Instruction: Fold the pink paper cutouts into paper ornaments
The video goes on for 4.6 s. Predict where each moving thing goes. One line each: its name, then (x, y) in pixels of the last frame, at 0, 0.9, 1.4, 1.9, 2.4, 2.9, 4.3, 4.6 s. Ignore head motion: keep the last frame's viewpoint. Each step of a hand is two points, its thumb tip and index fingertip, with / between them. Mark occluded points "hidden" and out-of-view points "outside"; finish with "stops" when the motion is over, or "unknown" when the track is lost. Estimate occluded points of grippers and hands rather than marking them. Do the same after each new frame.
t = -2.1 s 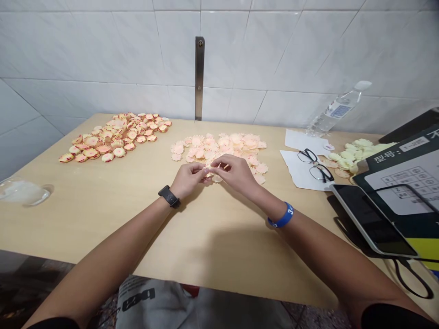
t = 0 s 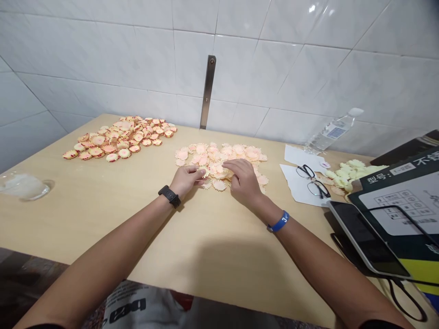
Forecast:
small stack of pink paper cutouts: (204, 172) (210, 174) (212, 177) (210, 177) (215, 176) (213, 175) (195, 158) (214, 176)
left hand: (211, 170)/(203, 175) (218, 176)/(209, 182) (219, 173)/(212, 183) (216, 173)/(206, 178) (218, 173)/(213, 179) (219, 174)/(210, 179) (201, 160)/(192, 162) (217, 175)/(211, 176)
right hand: (236, 175)/(221, 168) (237, 160)/(235, 160) (213, 177)/(212, 180) (213, 177)/(213, 177) (217, 175)/(217, 179) (218, 173)/(219, 177) (221, 171)/(223, 176) (215, 173)/(213, 180)

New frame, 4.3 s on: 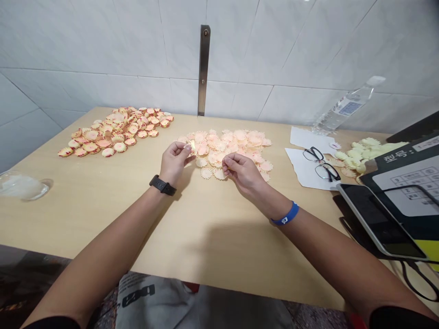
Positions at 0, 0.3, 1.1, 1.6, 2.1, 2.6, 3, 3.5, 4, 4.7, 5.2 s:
small stack of pink paper cutouts: (191, 148) (213, 166) (218, 168) (223, 159) (212, 173) (209, 178) (209, 179) (217, 171) (216, 172) (216, 171) (214, 169)
left hand: (197, 150)/(189, 153) (216, 164)/(210, 166) (216, 166)/(215, 170) (206, 155)/(200, 152) (204, 155)/(200, 158) (204, 155)/(201, 157) (201, 153)/(201, 151) (218, 165)/(216, 168) (217, 172)/(215, 172) (220, 174)/(220, 173) (214, 168)/(212, 172)
right hand: (220, 160)/(223, 165) (213, 163)/(212, 170) (217, 164)/(223, 171) (223, 153)/(229, 163) (212, 169)/(215, 172) (205, 180)/(208, 185) (206, 179)/(211, 186) (213, 166)/(225, 176) (215, 166)/(216, 179) (214, 167)/(225, 177) (213, 169)/(215, 178)

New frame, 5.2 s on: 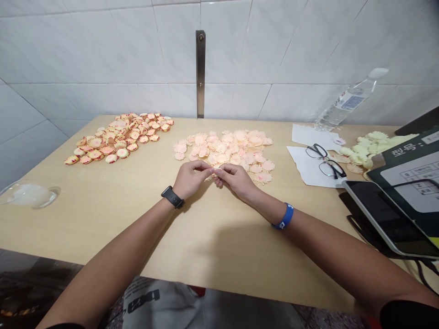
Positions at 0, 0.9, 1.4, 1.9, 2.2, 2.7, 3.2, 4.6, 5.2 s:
small stack of pink paper cutouts: (215, 171) (218, 166) (219, 170) (216, 173) (218, 172) (212, 171) (214, 169) (205, 165) (213, 167)
left hand: (215, 169)/(213, 174) (215, 168)/(215, 171) (209, 160)/(198, 148) (202, 159)/(204, 155) (217, 171)/(218, 172) (215, 167)/(209, 171) (217, 167)/(211, 170) (210, 159)/(203, 164) (218, 164)/(210, 171)
right hand: (213, 171)/(216, 179) (219, 164)/(221, 173) (217, 165)/(221, 168) (214, 170)/(218, 178) (216, 166)/(222, 177) (213, 169)/(219, 177) (212, 170)/(218, 175) (228, 152)/(227, 137) (212, 167)/(212, 170)

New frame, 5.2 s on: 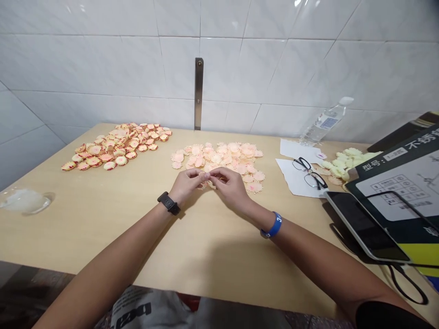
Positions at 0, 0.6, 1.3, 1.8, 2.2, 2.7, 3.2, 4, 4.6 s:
small stack of pink paper cutouts: (209, 176) (208, 174) (210, 176) (200, 171) hidden hidden hidden hidden hidden
single pale pink paper cutout: hidden hidden hidden hidden hidden hidden hidden (174, 207) (205, 217)
left hand: (213, 174)/(205, 180) (212, 173)/(206, 178) (214, 177)/(209, 182) (204, 168)/(198, 173) (191, 161)/(189, 158) (191, 162)/(193, 171) (188, 185)/(193, 182) (163, 222)/(161, 206) (147, 243)/(143, 223)
right hand: (208, 176)/(207, 178) (210, 174)/(211, 177) (212, 176)/(213, 180) (215, 172)/(218, 177) (221, 168)/(217, 162) (213, 191)/(195, 189) (216, 193)/(210, 182) (211, 220)/(198, 204) (220, 223)/(202, 214)

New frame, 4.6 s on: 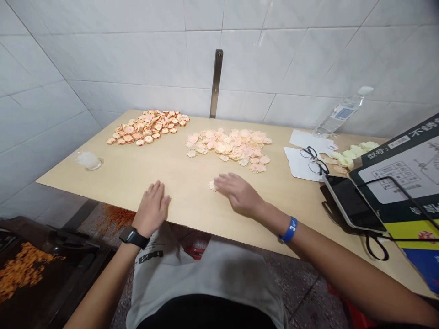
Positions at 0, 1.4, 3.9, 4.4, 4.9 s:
single pale pink paper cutout: (213, 185) (206, 158) stops
left hand: (169, 196)/(165, 184) (150, 222)/(157, 219) (102, 247)/(114, 243) (121, 261)/(120, 252) unknown
right hand: (224, 188)/(211, 180) (201, 204)/(188, 195) unknown

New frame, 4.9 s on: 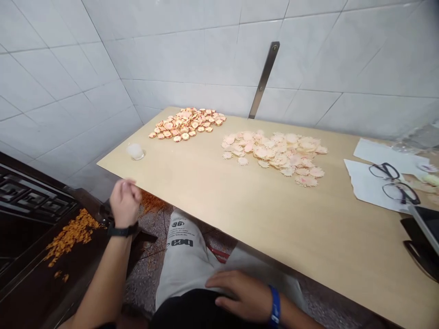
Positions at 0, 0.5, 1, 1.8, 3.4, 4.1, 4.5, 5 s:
red-edged stack of paper cutouts: hidden (178, 138) (286, 161) (317, 270) (284, 172) (289, 175) (279, 154) (280, 162)
right hand: (217, 303)/(202, 286) (256, 224)/(244, 231) (290, 168)/(280, 172) (295, 164)/(282, 176) (289, 169)/(277, 182) (288, 174)/(277, 183) (278, 152)/(272, 161) (282, 159)/(273, 168)

